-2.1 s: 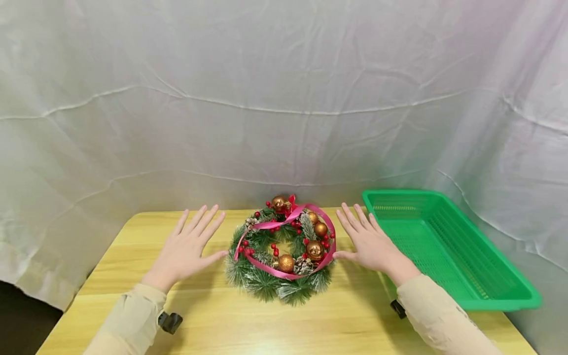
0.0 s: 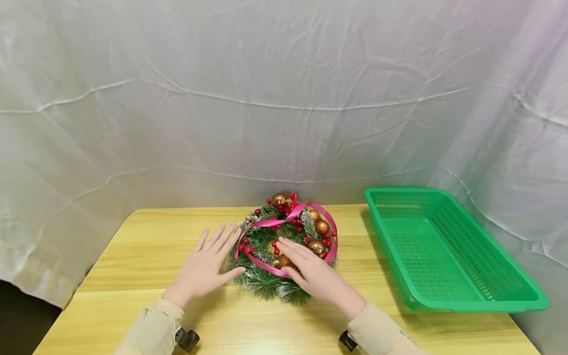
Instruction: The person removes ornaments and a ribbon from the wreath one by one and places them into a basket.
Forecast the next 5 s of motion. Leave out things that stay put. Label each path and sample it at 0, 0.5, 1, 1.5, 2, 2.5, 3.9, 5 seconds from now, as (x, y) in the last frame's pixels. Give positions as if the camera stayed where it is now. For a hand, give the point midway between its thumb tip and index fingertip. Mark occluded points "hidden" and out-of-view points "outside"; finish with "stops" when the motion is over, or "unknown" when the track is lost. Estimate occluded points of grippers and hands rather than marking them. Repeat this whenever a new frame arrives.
small glittery gold ball ornament: (285, 261) (285, 261) (284, 262) (285, 259) (292, 254) (310, 248) (381, 254) (434, 262)
right hand: (281, 256) (281, 260) (282, 262) (284, 258) (290, 252) (307, 248) (381, 254) (431, 258)

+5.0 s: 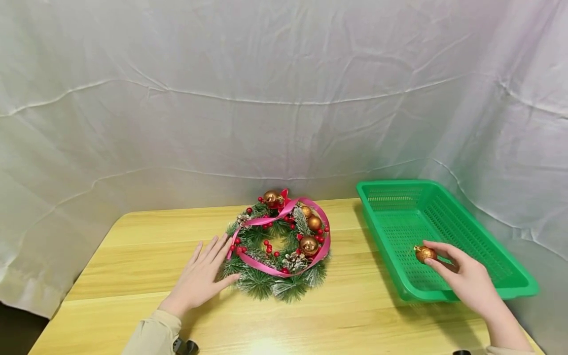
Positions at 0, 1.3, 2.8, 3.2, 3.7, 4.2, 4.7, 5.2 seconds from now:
small glittery gold ball ornament: (426, 254) (410, 280) (410, 280) (410, 280) (410, 280) (410, 280) hidden hidden
large shiny bronze ball ornament: (309, 246) (309, 246) (309, 246) (308, 244) (307, 245) (312, 238) (342, 235) (372, 245)
right hand: (424, 250) (416, 256) (311, 241) (304, 243) (301, 245) (307, 237) (338, 233) (368, 240)

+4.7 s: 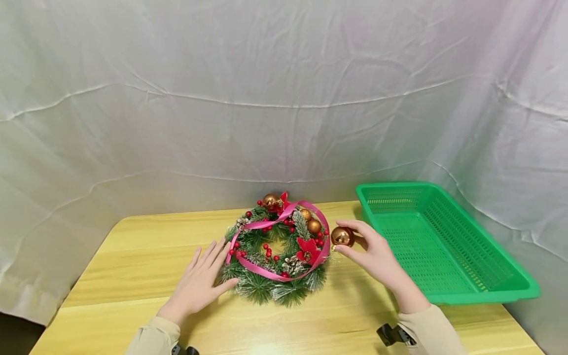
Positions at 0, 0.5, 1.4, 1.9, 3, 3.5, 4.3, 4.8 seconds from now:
large shiny bronze ball ornament: (343, 238) (372, 247) (421, 254) (427, 256) (425, 272) (421, 283) stops
right hand: (338, 236) (369, 243) (415, 248) (421, 250) (424, 258) (424, 255) (392, 238) (340, 236)

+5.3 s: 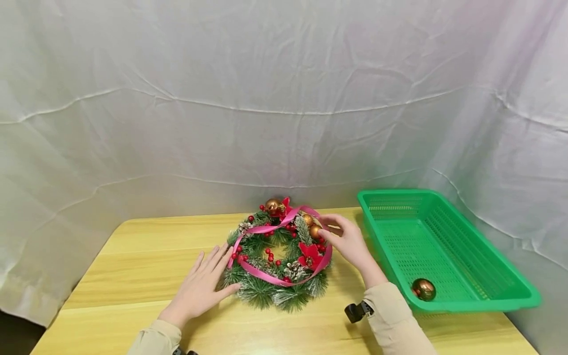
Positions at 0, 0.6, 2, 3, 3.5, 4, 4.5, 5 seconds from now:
small matte gold ball ornament: (315, 231) (315, 230) (332, 226) (392, 238) (416, 239) (413, 243) (412, 253) (410, 257)
right hand: (321, 225) (315, 228) (332, 223) (392, 235) (415, 237) (412, 240) (409, 250) (407, 254)

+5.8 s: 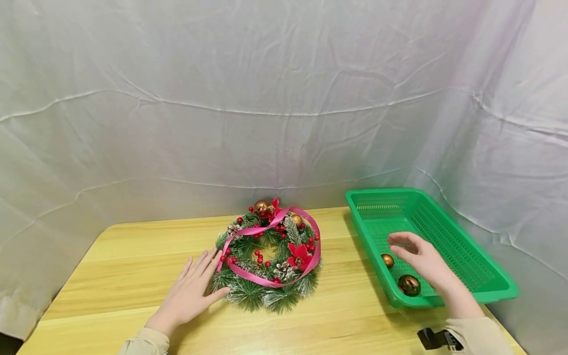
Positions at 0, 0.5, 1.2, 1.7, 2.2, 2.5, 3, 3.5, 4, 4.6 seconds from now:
small glittery gold ball ornament: (296, 220) (296, 220) (296, 220) (296, 220) (296, 220) (297, 221) (297, 220) (299, 212) (303, 207) (335, 218)
right hand: (390, 240) (359, 232) (321, 224) (306, 216) (299, 218) (298, 221) (296, 220) (300, 212) (305, 207) (338, 217)

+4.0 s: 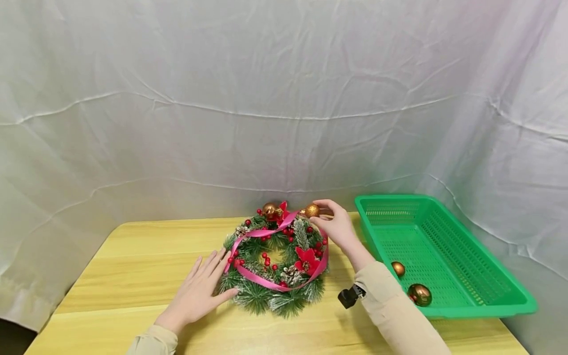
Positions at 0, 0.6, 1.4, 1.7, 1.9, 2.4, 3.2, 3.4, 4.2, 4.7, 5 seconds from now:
small glittery gold ball ornament: (312, 211) (345, 223) (385, 241) (403, 241) (413, 245) (430, 254) (438, 260) (411, 259) stops
right hand: (313, 211) (347, 222) (388, 240) (406, 241) (415, 244) (428, 254) (439, 258) (439, 257) (405, 236) (349, 221) (318, 212)

